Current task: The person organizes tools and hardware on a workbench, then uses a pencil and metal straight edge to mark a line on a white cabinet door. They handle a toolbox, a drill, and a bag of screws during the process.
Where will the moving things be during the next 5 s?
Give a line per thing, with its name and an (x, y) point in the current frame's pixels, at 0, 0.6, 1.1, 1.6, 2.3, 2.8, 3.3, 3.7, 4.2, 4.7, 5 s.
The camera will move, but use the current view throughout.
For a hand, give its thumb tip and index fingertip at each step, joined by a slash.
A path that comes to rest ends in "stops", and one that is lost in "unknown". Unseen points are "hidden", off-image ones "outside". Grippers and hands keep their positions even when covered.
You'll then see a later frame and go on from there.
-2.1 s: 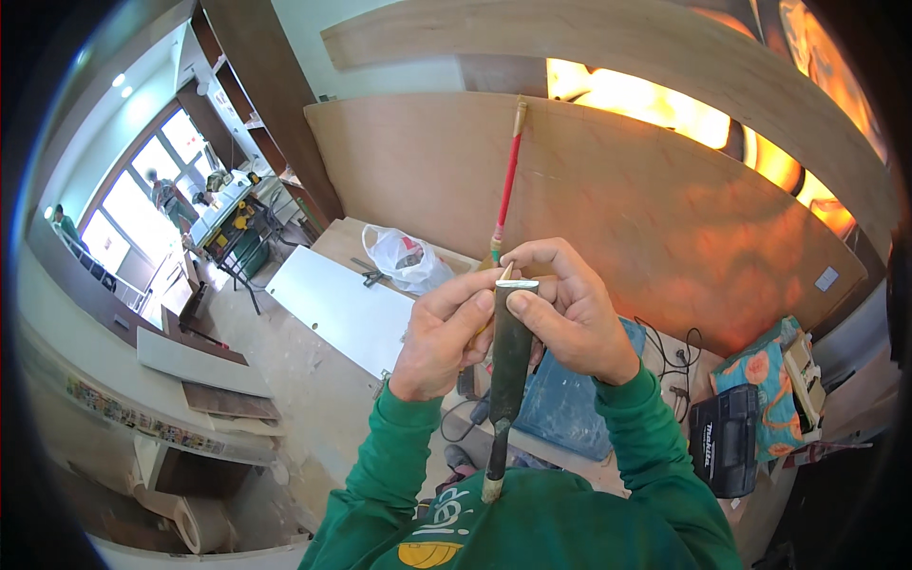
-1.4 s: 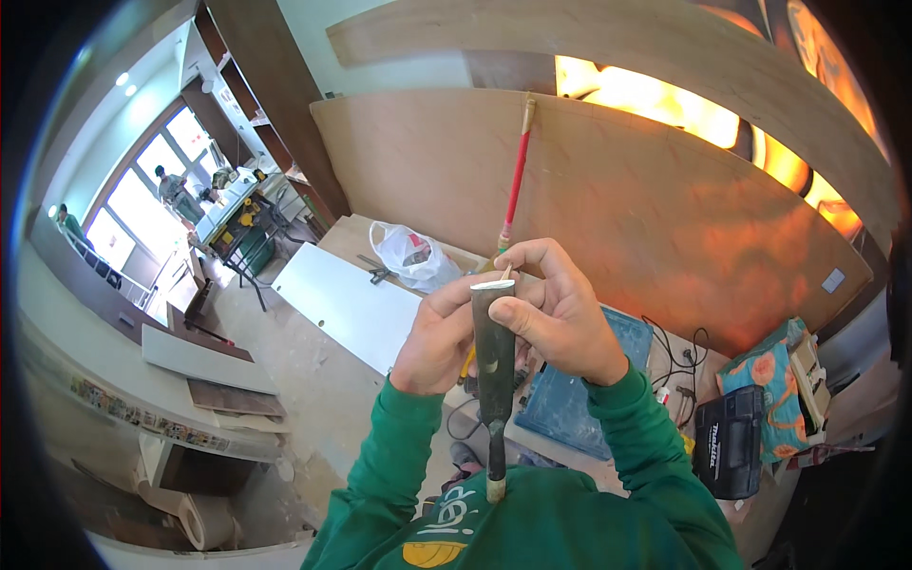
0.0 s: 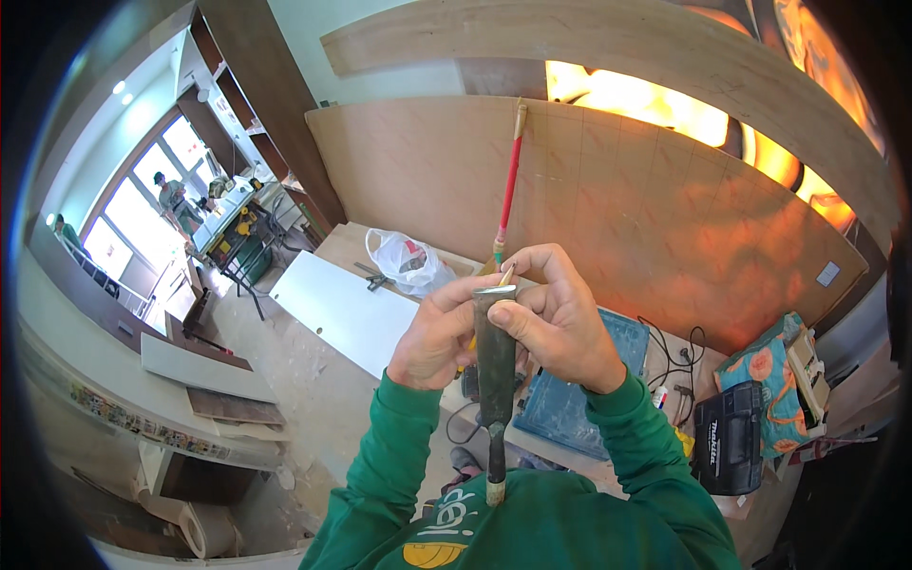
yellow pencil: (475, 339) (472, 346) (517, 290) (513, 278) (498, 300) (477, 336) (482, 327) (486, 320) (490, 327) (481, 318) (506, 270)
wide chisel with wooden handle: (496, 393) (500, 390) (515, 391) (509, 385) (500, 395) (501, 380) (510, 381) (509, 373) (512, 375) (511, 370) (503, 370)
left hand: (478, 302)/(503, 278) (473, 316)/(500, 293) (499, 303)/(524, 286) (492, 295)/(518, 278) (478, 316)/(501, 299) (482, 297)/(507, 282) (493, 310)/(517, 299) (483, 294)/(508, 284) (492, 299)/(514, 287) (471, 312)/(494, 296) (491, 287)/(514, 268)
right hand: (500, 308)/(514, 275) (507, 304)/(513, 276) (523, 310)/(524, 280) (517, 302)/(521, 268) (509, 317)/(504, 291) (512, 297)/(516, 270) (522, 303)/(521, 284) (523, 289)/(524, 265) (522, 298)/(521, 277) (525, 289)/(520, 267) (511, 291)/(515, 261)

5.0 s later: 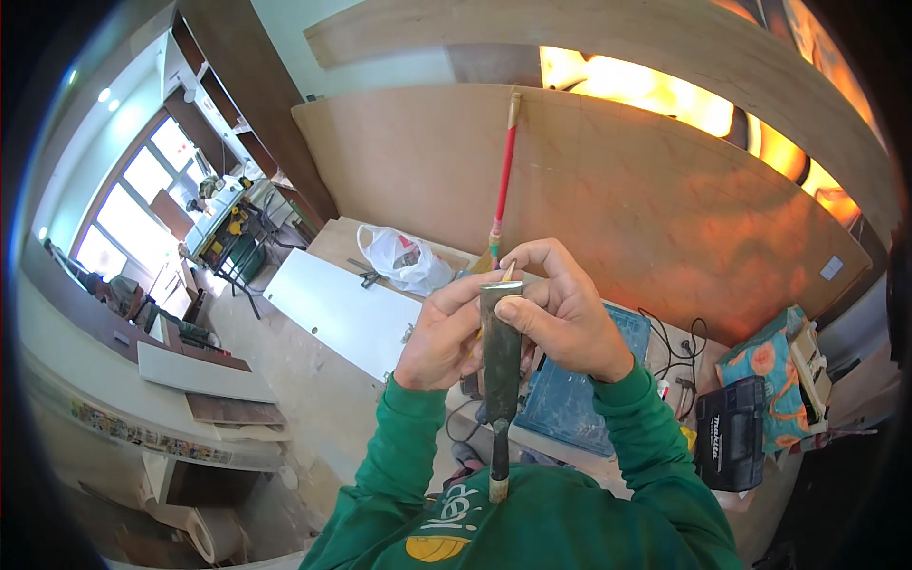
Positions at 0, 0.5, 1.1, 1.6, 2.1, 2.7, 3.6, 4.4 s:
yellow pencil: (503, 279) (499, 323) (502, 321) (410, 433) (469, 392) (467, 401) (449, 406) (449, 406)
wide chisel with wooden handle: (502, 390) (521, 383) (524, 396) (522, 397) (527, 415) (521, 418) (547, 416) (521, 436)
black chisel sheath: hidden hidden hidden (458, 363) (466, 367) (474, 361) (442, 353) (417, 369)
left hand: (487, 299)/(512, 276) (489, 318)/(516, 298) (492, 321)/(514, 299) (407, 408)/(416, 408) (475, 389)/(464, 398) (476, 377)/(483, 387) (446, 374)/(467, 381) (445, 375)/(467, 374)
right hand: (508, 305)/(512, 270) (533, 294)/(535, 262) (539, 304)/(537, 274) (535, 356)/(518, 364) (535, 423)/(537, 432) (525, 434)/(531, 445) (547, 431)/(561, 436) (525, 447)/(543, 448)

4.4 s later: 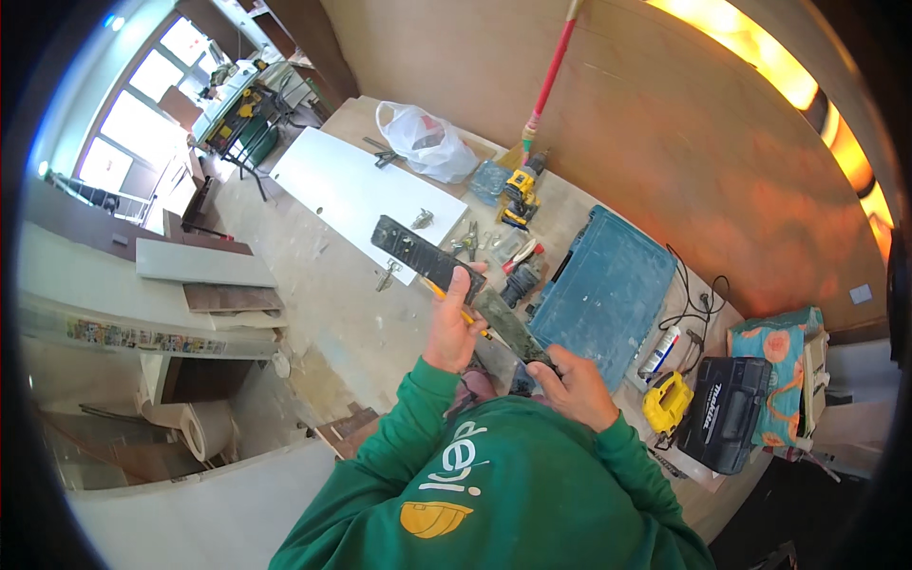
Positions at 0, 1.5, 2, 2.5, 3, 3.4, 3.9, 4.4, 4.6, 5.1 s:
yellow pencil: (456, 306) (431, 300) (505, 298) (628, 387) (659, 360) (730, 345) (733, 339) (737, 340) (726, 332) (722, 326)
wide chisel with wooden handle: (533, 356) (553, 265) stops
black chisel sheath: (425, 258) (565, 230) (569, 223) stops
blue toolbox with hinged lid: (604, 296) (604, 296) (604, 296) (605, 300) (644, 299) (693, 324) (689, 329) (688, 331) (688, 324) (685, 321)
left hand: (456, 269)/(481, 271) (445, 294)/(441, 307) (520, 292)/(516, 293) (540, 319)/(521, 327) (583, 356)/(579, 361) (639, 391)/(637, 395) (535, 319)/(525, 316) (529, 325)/(528, 332) stops
right hand: (533, 368)/(551, 372) (539, 276)/(554, 281) (501, 316)/(506, 306) (621, 387)/(612, 393) (655, 357)/(645, 360) (719, 337)/(721, 340) (717, 338)/(721, 341) (720, 341)/(723, 345) (711, 333)/(715, 339) (707, 325)/(713, 332)

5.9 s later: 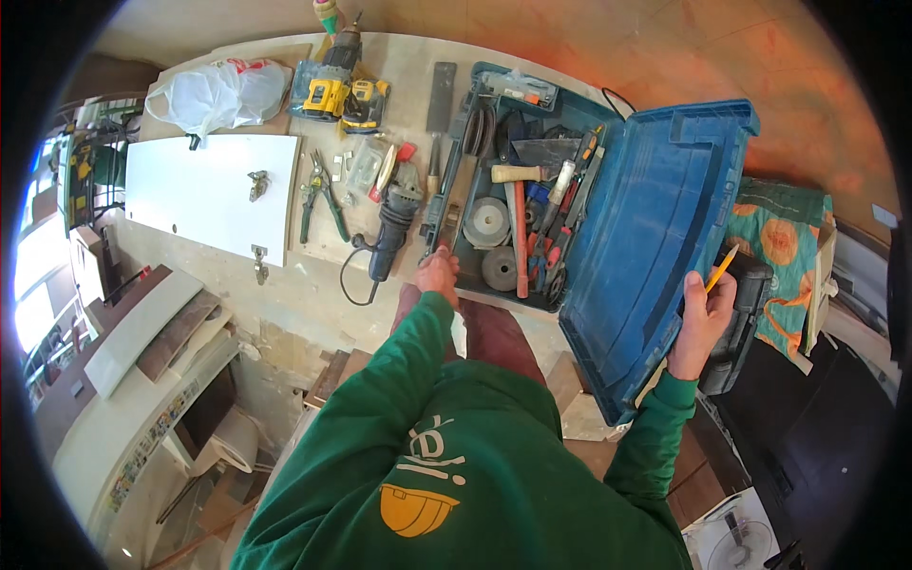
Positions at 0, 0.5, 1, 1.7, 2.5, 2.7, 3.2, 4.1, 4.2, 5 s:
yellow pencil: (720, 271) (746, 291) (738, 278) (724, 274) (715, 277) (710, 275) (707, 270) (716, 270) (717, 271) (474, 192)
blue toolbox with hinged lid: (658, 254) (667, 256) (657, 259) (656, 243) (656, 243) (653, 240) (652, 240) (648, 242) (646, 245) (519, 184)
wooden hand plane with metal sole: (457, 199) (457, 199) (457, 199) (457, 199) (457, 199) (455, 206) (453, 213) (451, 218) (451, 222) (215, 352)
left hand: (442, 246)/(447, 248) (451, 260)/(452, 232) (434, 253)/(454, 225) (491, 155)/(456, 125) (488, 137)/(469, 141) (482, 153)/(464, 156) (495, 184)/(465, 160) (465, 197)/(458, 178) (468, 196)/(459, 180) (135, 311)/(138, 267)
right hand: (696, 271)/(703, 270) (723, 287)/(723, 283) (716, 275)/(718, 278) (704, 276)/(709, 280) (693, 278)/(703, 275) (688, 275)/(698, 272) (686, 273)/(696, 270) (695, 274)/(701, 274) (698, 273)/(703, 272) (466, 208)/(486, 197)

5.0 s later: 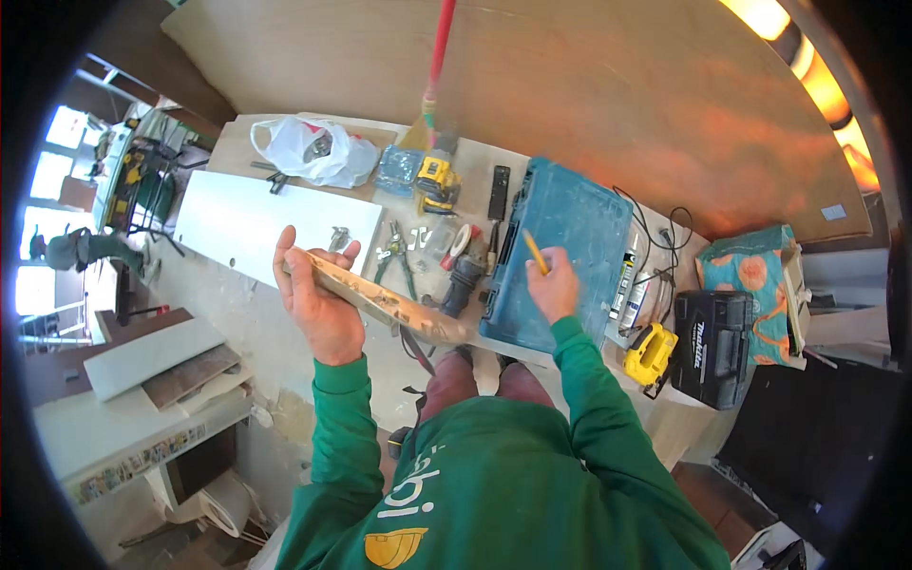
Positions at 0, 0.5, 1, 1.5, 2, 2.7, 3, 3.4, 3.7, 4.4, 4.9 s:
yellow pencil: (536, 254) (532, 377) (517, 407) (458, 393) (334, 413) (221, 456) (217, 462) (172, 418) (137, 375) (105, 336) (88, 317)
wooden hand plane with metal sole: (379, 299) (457, 434) (422, 550) (344, 522) (234, 523) (185, 511) (185, 492) (151, 442) (125, 404) (87, 361) (75, 318)
left hand: (292, 253)/(295, 228) (304, 310)/(337, 260) (322, 374)/(398, 302) (310, 432)/(353, 386) (243, 500)/(245, 488) (213, 488)/(215, 470) (207, 486)/(208, 480) (172, 461)/(173, 442) (153, 428)/(153, 401) (102, 378)/(108, 362) (90, 345)/(96, 327)
right hand: (531, 264)/(543, 258) (513, 431)/(482, 385) (514, 447)/(484, 376) (434, 435)/(420, 400) (327, 453)/(325, 425) (228, 484)/(229, 462) (221, 481)/(225, 464) (175, 435)/(179, 426) (138, 392)/(147, 395) (102, 336)/(110, 341) (89, 308)/(88, 317)

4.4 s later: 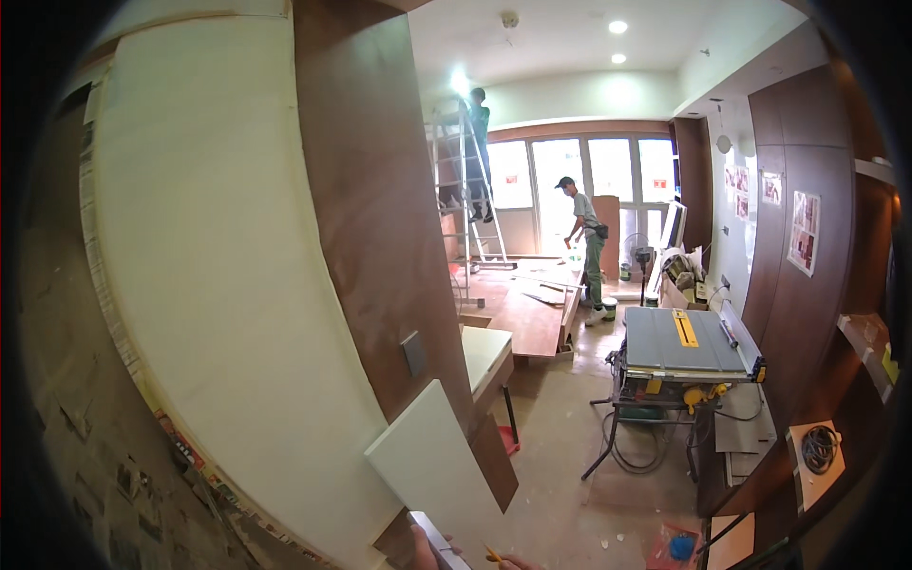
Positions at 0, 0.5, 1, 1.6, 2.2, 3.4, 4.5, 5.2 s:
yellow pencil: (497, 559) (534, 490) (550, 455) (549, 445) (556, 446) (553, 432) (564, 435) (550, 451)
wooden hand plane with metal sole: (442, 547) (521, 491) (536, 458) (537, 447) (526, 443) (525, 431) (538, 442) (523, 449)
left hand: (411, 528)/(444, 534) (475, 471)/(509, 477) (488, 443)/(524, 451) (488, 433)/(525, 438) (479, 428)/(514, 434) (488, 422)/(519, 428) (493, 433)/(523, 444) (477, 433)/(512, 443)
right hand: (498, 567)/(487, 562) (551, 495)/(533, 486) (571, 463)/(559, 460) (572, 447)/(553, 441) (574, 445)/(556, 440) (571, 439)/(554, 433) (580, 442)/(561, 439) (557, 454)/(540, 444)

